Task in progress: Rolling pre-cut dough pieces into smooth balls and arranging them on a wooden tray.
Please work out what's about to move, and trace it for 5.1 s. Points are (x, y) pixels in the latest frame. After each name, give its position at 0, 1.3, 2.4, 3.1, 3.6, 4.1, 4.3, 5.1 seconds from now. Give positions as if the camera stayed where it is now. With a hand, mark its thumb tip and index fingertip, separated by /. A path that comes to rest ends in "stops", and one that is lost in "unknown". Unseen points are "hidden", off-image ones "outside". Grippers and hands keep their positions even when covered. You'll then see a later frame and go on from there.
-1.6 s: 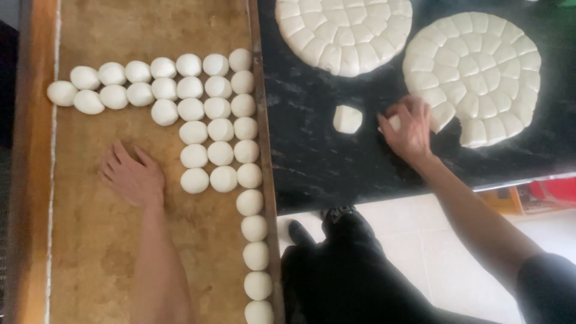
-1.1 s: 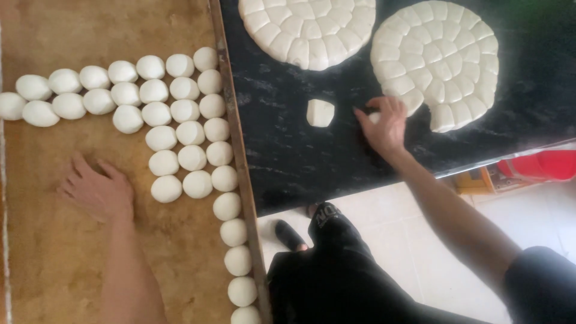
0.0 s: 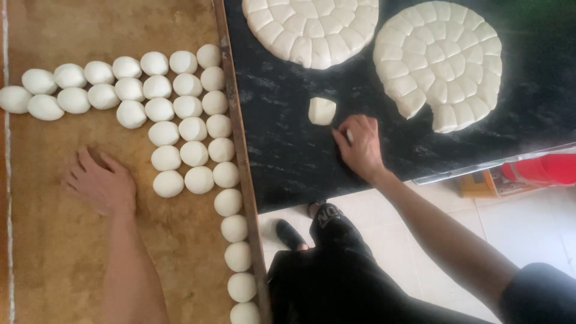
white dough ball: (352, 136) (86, 121) (91, 124) stops
white dough ball: (322, 111) hidden (338, 130) (322, 92) (322, 91) (319, 83) (320, 122) (229, 99)
left hand: (104, 155)/(87, 149) (97, 163)/(65, 154) (97, 156)/(76, 148) (100, 155)/(80, 149) (98, 156)/(79, 150) (98, 154)/(77, 147) (94, 153)/(77, 149) (97, 162)/(73, 156)
right hand: (337, 133)/(341, 133) (93, 129)/(57, 114) (331, 133)/(330, 122) (308, 87)/(316, 83) (304, 87)/(312, 88) (301, 79)/(309, 80) (304, 122)/(310, 120) (228, 116)/(221, 89)

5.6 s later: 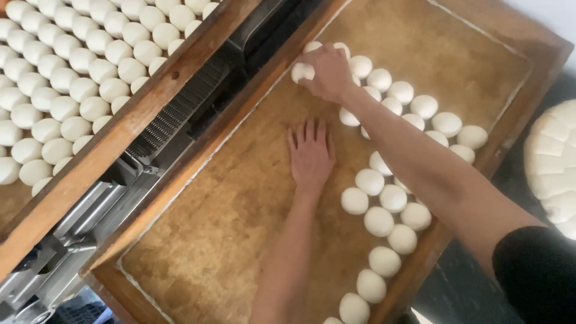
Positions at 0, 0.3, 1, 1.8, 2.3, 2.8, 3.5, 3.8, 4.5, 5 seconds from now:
white dough ball: hidden hidden (558, 210) (524, 297) (528, 289) (495, 266) (520, 285) (497, 250) (519, 268) (351, 108)
left hand: (330, 137)/(320, 120) (330, 141)/(325, 124) (321, 142)/(317, 127) (328, 136)/(323, 120) (329, 137)/(323, 122) (325, 139)/(312, 112) (278, 132)/(270, 120) (277, 133)/(268, 121) (273, 132)/(262, 119) (273, 134)/(260, 121)
right hand: (306, 81)/(300, 61) (409, 108)/(413, 98) outside/(570, 219) (546, 305)/(559, 305) (543, 274)/(542, 279) (473, 261)/(499, 263) (515, 278)/(525, 277) (490, 241)/(499, 246) (515, 280)/(537, 263) (355, 121)/(357, 94)

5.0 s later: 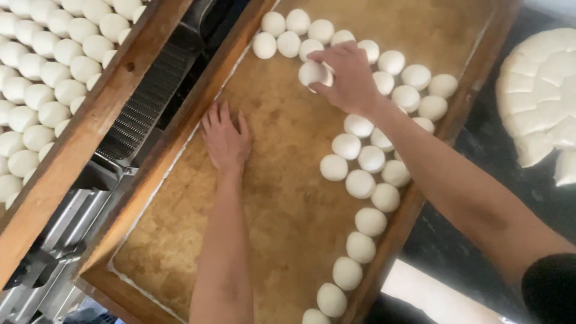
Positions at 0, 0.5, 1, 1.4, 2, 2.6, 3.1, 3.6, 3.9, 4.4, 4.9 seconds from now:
white dough ball: (314, 76) (295, 74) stops
white dough ball: hidden hidden (532, 136) (543, 207) (491, 233) (508, 206) (515, 193) (501, 197) (365, 97) (273, 71) (273, 71)
right hand: (316, 87)/(311, 58) (404, 78)/(406, 67) (520, 140)/(556, 132) (539, 211)/outside (489, 229)/(490, 226) (505, 199)/(517, 199) (512, 185)/(521, 183) (496, 207)/(511, 189) (363, 115)/(368, 81) (286, 68)/(285, 41) (575, 175)/(570, 175)

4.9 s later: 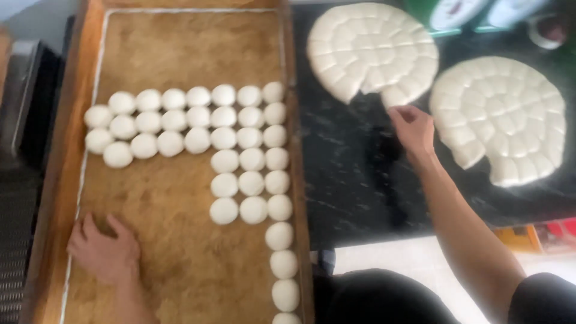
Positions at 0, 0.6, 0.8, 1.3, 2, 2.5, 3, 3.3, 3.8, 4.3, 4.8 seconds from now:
white dough ball: (394, 99) (388, 108) (406, 151) (371, 183) (392, 157) (396, 145) (397, 125) (388, 141) (217, 162) (205, 167) (205, 167)
left hand: (110, 216)/(90, 215) (118, 215)/(100, 215) (117, 215)/(98, 213) (119, 214)/(102, 213) (120, 219)/(103, 215) (122, 219)/(104, 217) (119, 222)/(101, 219) (116, 221)/(96, 220) (115, 222)/(91, 221) (114, 223)/(93, 221) (118, 221)/(99, 220)
right hand: (392, 112)/(392, 112) (389, 104)/(395, 105) (406, 151)/(421, 130) (360, 182)/(362, 180) (381, 155)/(388, 151) (386, 144)/(392, 139) (388, 121)/(393, 120) (376, 152)/(388, 126) (224, 176)/(199, 157) (318, 111)/(315, 97) (411, 68)/(412, 74)

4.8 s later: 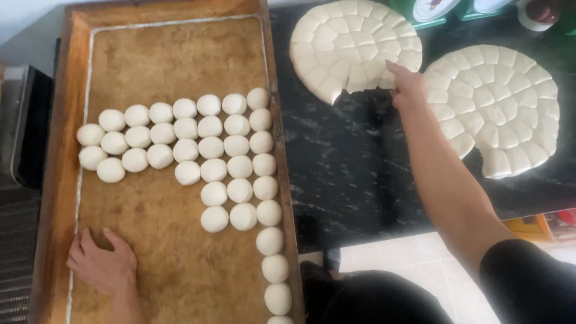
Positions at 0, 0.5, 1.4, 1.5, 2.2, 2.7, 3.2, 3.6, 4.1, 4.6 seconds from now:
white dough ball: (391, 79) (401, 141) (371, 140) (361, 175) (386, 133) (389, 119) (347, 136) (163, 177) stops
left hand: (106, 231)/(88, 231) (105, 226)/(87, 229) (108, 229)/(91, 229) (105, 230)/(88, 228) (108, 231)/(90, 230) (105, 236)/(86, 235) (101, 235)/(81, 237) (98, 238)/(72, 240) (102, 241)/(78, 241) (102, 238)/(83, 237)
right hand: (391, 62)/(393, 67) (403, 134)/(423, 121) (347, 142)/(364, 137) (346, 178)/(353, 177) (376, 131)/(380, 129) (380, 116)/(382, 115) (341, 154)/(342, 129) (160, 194)/(126, 181) (290, 110)/(288, 100) (310, 83)/(331, 81)

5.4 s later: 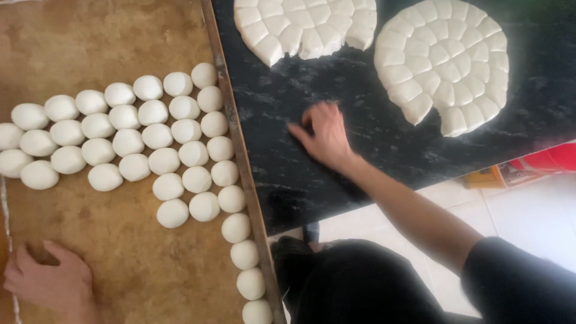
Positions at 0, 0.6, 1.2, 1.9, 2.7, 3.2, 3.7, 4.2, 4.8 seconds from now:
white dough ball: (314, 126) (319, 146) (338, 141) (285, 124) (136, 202) stops
white dough ball: hidden hidden hidden hidden hidden (327, 44) (347, 64) (344, 112) (343, 124)
left hand: (47, 244)/(27, 246) (46, 246)/(20, 249) (47, 250)/(22, 252) (39, 256)/(12, 263) (44, 260)/(16, 264) (46, 258)/(22, 262) (45, 252)/(22, 256) (46, 249)/(26, 253) (52, 249)/(33, 252)
right hand: (293, 127)/(306, 124) (306, 151)/(309, 149) (326, 143)/(331, 138) (284, 144)/(276, 116) (234, 115)/(230, 103) (326, 29)/(326, 36) (344, 65)/(349, 59) (342, 105)/(340, 97) (320, 125)/(336, 122)

